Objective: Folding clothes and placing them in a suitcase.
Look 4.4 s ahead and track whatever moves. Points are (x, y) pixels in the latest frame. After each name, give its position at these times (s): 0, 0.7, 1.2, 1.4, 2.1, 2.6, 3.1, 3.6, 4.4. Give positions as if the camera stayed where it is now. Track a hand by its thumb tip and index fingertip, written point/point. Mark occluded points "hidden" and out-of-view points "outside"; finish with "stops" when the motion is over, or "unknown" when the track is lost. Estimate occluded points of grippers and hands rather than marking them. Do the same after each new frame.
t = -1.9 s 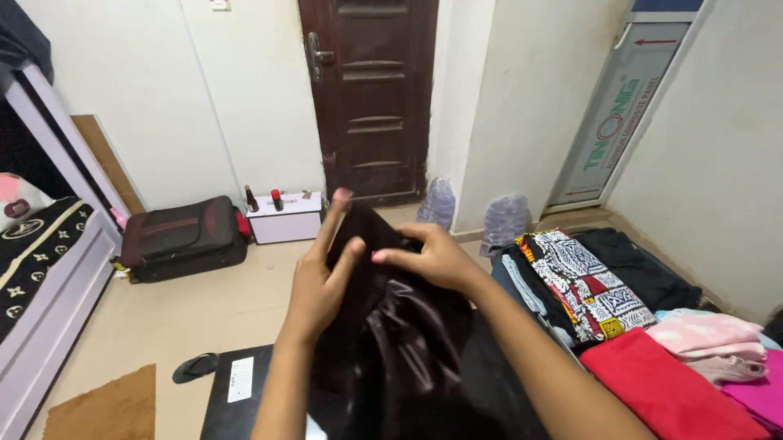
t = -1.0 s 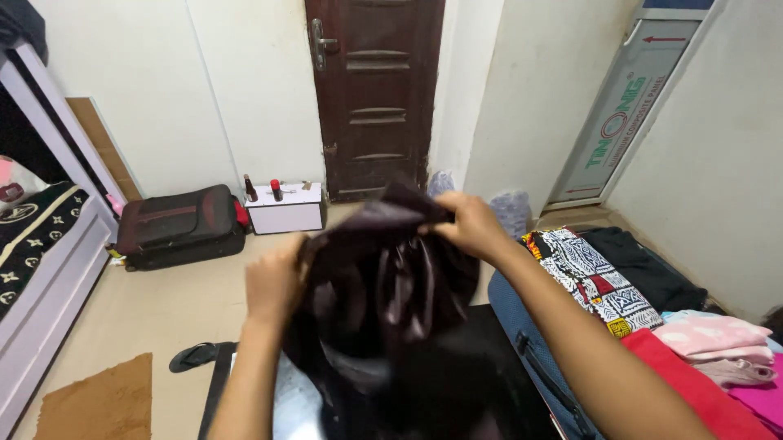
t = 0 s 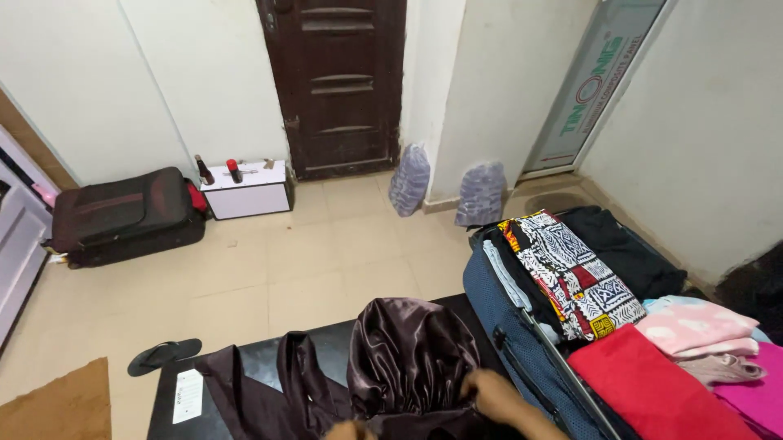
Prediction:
dark brown satin bonnet with long ties: (404, 385) (405, 407) (407, 424) (404, 425) (408, 438) outside (422, 434) (407, 428) (411, 439)
left hand: (369, 424)/(363, 419) (346, 405)/(340, 414) (313, 432)/(300, 425) outside outside outside (363, 384)/(354, 389) (332, 378)/(316, 372) (375, 355)/(368, 355)
right hand: (480, 392)/(465, 387) (444, 426)/(466, 375) (451, 426)/(471, 387) (451, 427)/(471, 389) outside/(458, 403) outside/(453, 420) (472, 391)/(494, 367) (459, 350)/(464, 338) (397, 414)/(405, 368)

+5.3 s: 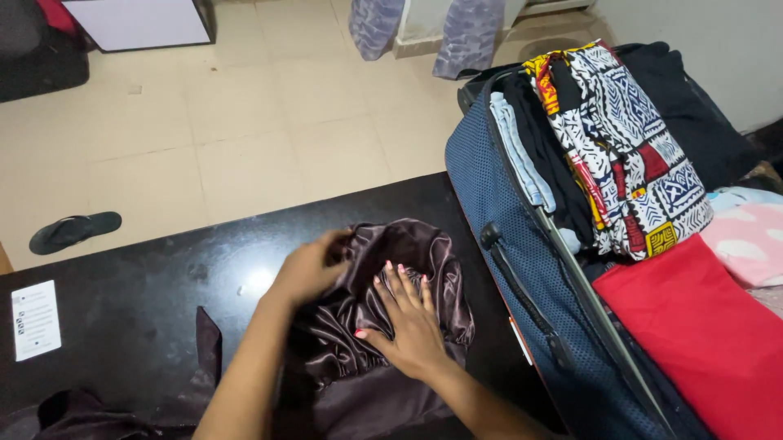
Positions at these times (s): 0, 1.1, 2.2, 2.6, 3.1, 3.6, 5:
dark brown satin bonnet with long ties: (373, 348) (374, 341) (361, 367) (361, 363) (367, 350) (370, 365) (357, 369)
left hand: (345, 262)/(343, 229) (337, 207)/(325, 193) (186, 387)/(183, 387) outside outside (40, 430)/outside outside
right hand: (359, 333)/(378, 277) (389, 294)/(393, 264) (391, 359)/(378, 332) outside/(241, 437) outside/(171, 436) outside outside

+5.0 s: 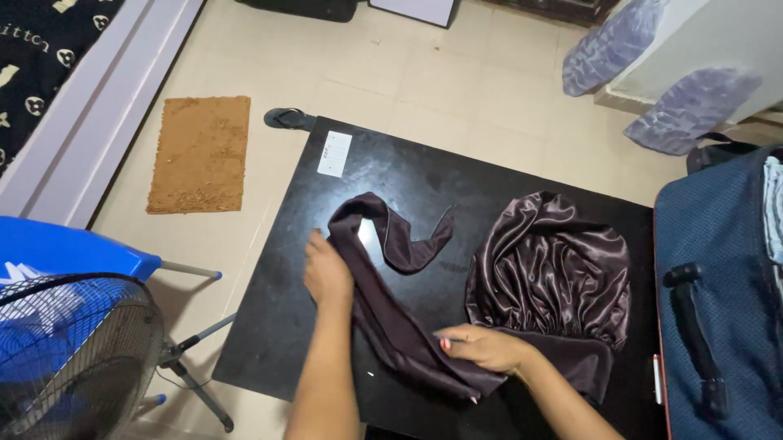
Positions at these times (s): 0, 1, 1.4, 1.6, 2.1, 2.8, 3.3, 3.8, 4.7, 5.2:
dark brown satin bonnet with long ties: (532, 308) (537, 308) (537, 302) (537, 303) (537, 302) (542, 304) (543, 304) (544, 299) stops
left hand: (320, 250)/(311, 235) (351, 231)/(342, 199) (305, 155)/(324, 156) (257, 157)/(283, 150) (266, 179)/(272, 179) (349, 269)/(316, 241) (303, 268)/(303, 258) (268, 255)/(274, 257) (257, 246)/(262, 254) (256, 235)/(249, 235)
right hand: (442, 345)/(426, 344) (429, 359)/(421, 347) (432, 352)/(428, 341) (431, 353)/(428, 342) (429, 352)/(429, 345) (432, 354)/(433, 350) (429, 330)/(432, 331) (400, 253)/(420, 254) (407, 271)/(422, 257) (431, 243)/(431, 243)

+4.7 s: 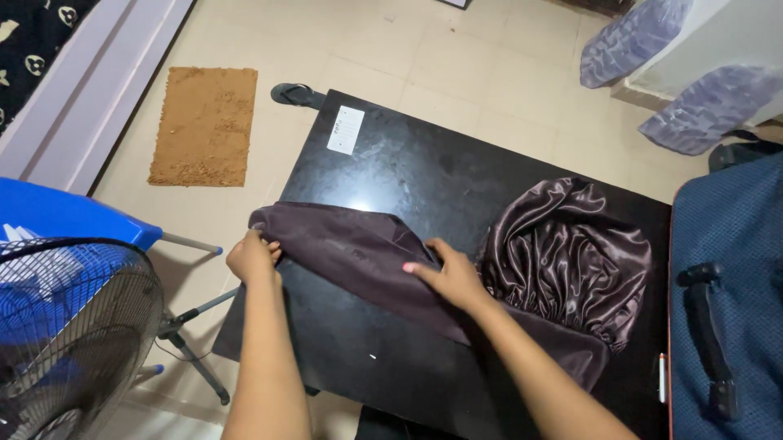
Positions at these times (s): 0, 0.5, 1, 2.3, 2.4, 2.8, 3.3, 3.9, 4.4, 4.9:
dark brown satin bonnet with long ties: (548, 299) (554, 302) (563, 305) (556, 307) (554, 302) (558, 302) (554, 299) (559, 299) (553, 305) (542, 301)
left hand: (256, 227)/(261, 236) (256, 217)/(249, 216) (243, 211)/(212, 200) (265, 180)/(257, 175) (246, 175)/(258, 174) (238, 201)/(226, 194) (251, 223)/(226, 203) (252, 208)/(225, 218) (255, 218)/(254, 222) (223, 224)/(231, 226)
right hand: (409, 264)/(426, 250) (436, 237)/(435, 237) (445, 289)/(458, 283) (440, 276)/(452, 270) (438, 276)/(451, 270) (438, 274)/(451, 270) (341, 197)/(358, 203) (286, 196)/(301, 180) (400, 300)/(402, 261) (397, 319)/(409, 266)

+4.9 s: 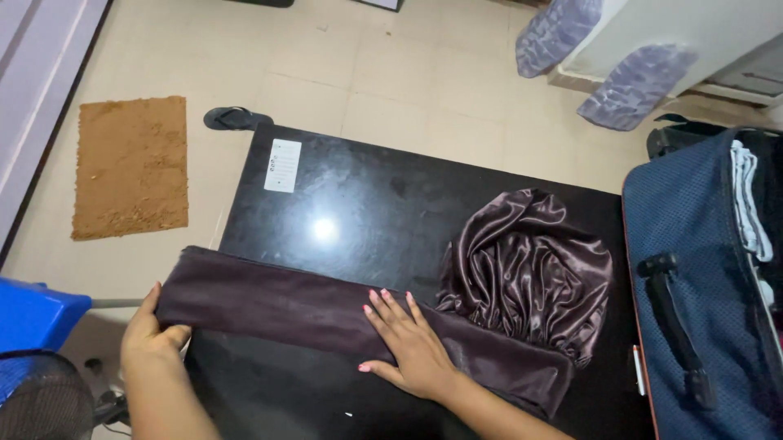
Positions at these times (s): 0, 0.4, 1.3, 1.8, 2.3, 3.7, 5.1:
dark brown satin bonnet with long ties: (511, 312) (511, 311) (532, 302) (529, 305) (536, 305) (558, 310) (552, 304)
left hand: (159, 283)/(170, 282) (126, 256)/(140, 250) (85, 222)/(97, 216) (80, 197)/(95, 188) (66, 194)/(58, 184) (264, 241)/(258, 239) (406, 351)/(387, 317)
right hand: (363, 368)/(368, 306) (443, 361)/(450, 314) (474, 363)/(476, 311) (482, 356)/(484, 306) (481, 338)/(486, 300) (439, 311)/(445, 283) (358, 271)/(359, 263)

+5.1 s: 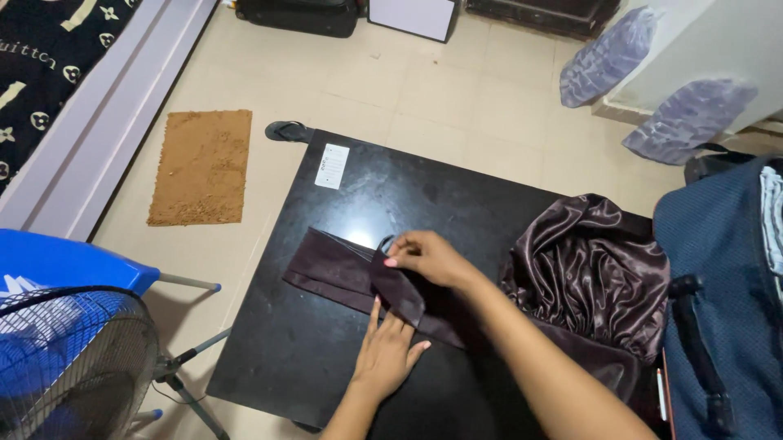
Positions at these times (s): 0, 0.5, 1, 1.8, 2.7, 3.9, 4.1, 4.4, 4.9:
dark brown satin bonnet with long ties: (573, 312) (572, 303) (567, 287) (569, 294) (571, 298) (558, 290) (559, 291) (555, 290) (556, 298)
left hand: (428, 343)/(413, 310) (407, 337)/(402, 318) (314, 230)/(287, 224) (310, 224)/(305, 233) (291, 264)/(288, 247) (292, 259)/(288, 252) (291, 260)/(285, 250) (288, 259)/(286, 243) (277, 270)/(277, 247)
right hand: (390, 265)/(392, 259) (354, 254)/(349, 247) (372, 237)/(373, 232) (403, 282)/(425, 268) (307, 215)/(317, 213) (305, 211)/(313, 210) (305, 211)/(316, 203) (304, 200)/(315, 195) (330, 264)/(335, 231)

